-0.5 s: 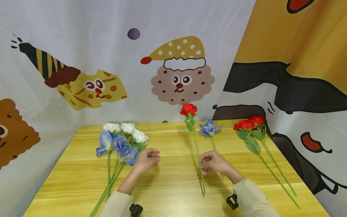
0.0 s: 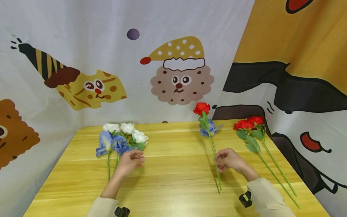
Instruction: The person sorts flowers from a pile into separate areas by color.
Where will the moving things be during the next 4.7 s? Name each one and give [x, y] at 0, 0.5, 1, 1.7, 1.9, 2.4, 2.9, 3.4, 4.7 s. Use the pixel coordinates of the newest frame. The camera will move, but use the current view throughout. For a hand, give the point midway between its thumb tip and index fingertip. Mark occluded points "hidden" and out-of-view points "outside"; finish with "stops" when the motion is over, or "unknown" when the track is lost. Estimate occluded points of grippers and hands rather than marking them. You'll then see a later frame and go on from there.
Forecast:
red rose: [210, 137] [222, 139] [239, 139] [265, 142] [268, 142] [269, 143] [265, 145] stops
left hand: [144, 157] [128, 161] [118, 165] [112, 168] [111, 168] [109, 170] [109, 170] [108, 170] [108, 177]
right hand: [216, 163] [229, 162] [246, 162] [273, 164] [278, 164] [282, 166] [281, 166] [282, 166] [248, 153]

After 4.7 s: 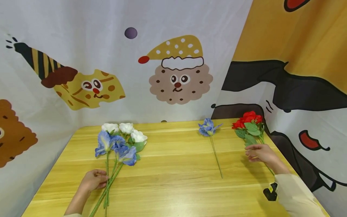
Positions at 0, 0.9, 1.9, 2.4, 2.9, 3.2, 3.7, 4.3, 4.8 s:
blue iris: [107, 160] [107, 153] [146, 145] [164, 147] [180, 149] [185, 150] [188, 150] [204, 144] [218, 139]
left hand: [107, 177] [105, 169] [146, 159] [164, 162] [180, 164] [185, 166] [187, 168] [171, 162] [153, 161]
right hand: [247, 152] [230, 148] [205, 152] [195, 154] [190, 154] [187, 154] [188, 155] [204, 148] [219, 142]

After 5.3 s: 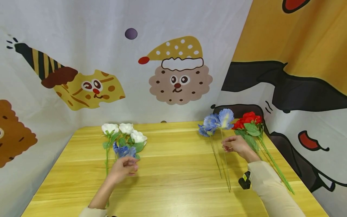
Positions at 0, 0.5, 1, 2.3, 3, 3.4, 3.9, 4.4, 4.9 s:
blue iris: [223, 140] [224, 140] [221, 141] [220, 148] stops
left hand: [137, 165] [124, 170] [113, 173] [105, 181] [106, 185] [107, 185] [108, 187] [106, 186] [104, 181]
right hand: [223, 144] [224, 143] [223, 144] [224, 144] [216, 145] [214, 146] [210, 146] [203, 148] [201, 148]

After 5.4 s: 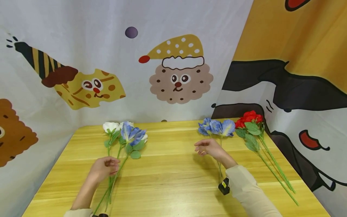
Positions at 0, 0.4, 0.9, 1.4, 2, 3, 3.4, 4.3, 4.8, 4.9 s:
blue iris: [126, 159] [141, 150] [165, 149] [179, 150] [182, 149] [214, 137] [222, 139] [222, 145] stops
left hand: [119, 167] [139, 160] [163, 161] [177, 163] [179, 165] [145, 159] [127, 163] [110, 169] [111, 179] [112, 180]
right hand: [197, 147] [190, 149] [183, 152] [180, 154] [182, 154] [214, 139] [223, 140] [225, 144] [226, 141] [225, 140]

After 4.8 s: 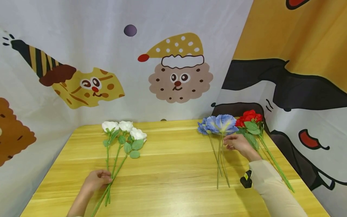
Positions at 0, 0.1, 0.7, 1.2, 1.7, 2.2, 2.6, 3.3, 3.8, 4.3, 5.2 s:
white rose: [126, 156] [126, 156] [126, 156] [127, 156] [127, 151] [133, 144] [147, 141] [172, 141] [179, 142] [180, 140] [180, 147]
left hand: [111, 178] [111, 180] [111, 182] [111, 182] [113, 178] [126, 169] [142, 165] [167, 166] [175, 168] [170, 165] [137, 166]
right hand: [225, 140] [224, 140] [216, 139] [212, 142] [209, 141] [204, 142] [196, 146] [181, 151] [177, 155] [179, 154] [185, 154]

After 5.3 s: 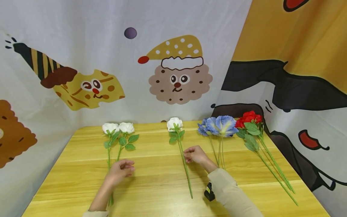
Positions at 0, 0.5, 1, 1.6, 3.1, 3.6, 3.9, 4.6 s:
white rose: [119, 151] [119, 151] [119, 151] [119, 151] [134, 151] [145, 141] [160, 137] [179, 136]
left hand: [134, 168] [121, 170] [114, 173] [114, 176] [122, 175] [136, 168] [151, 164] [173, 163]
right hand: [185, 154] [186, 155] [190, 151] [193, 150] [190, 149] [183, 151] [177, 152] [174, 154]

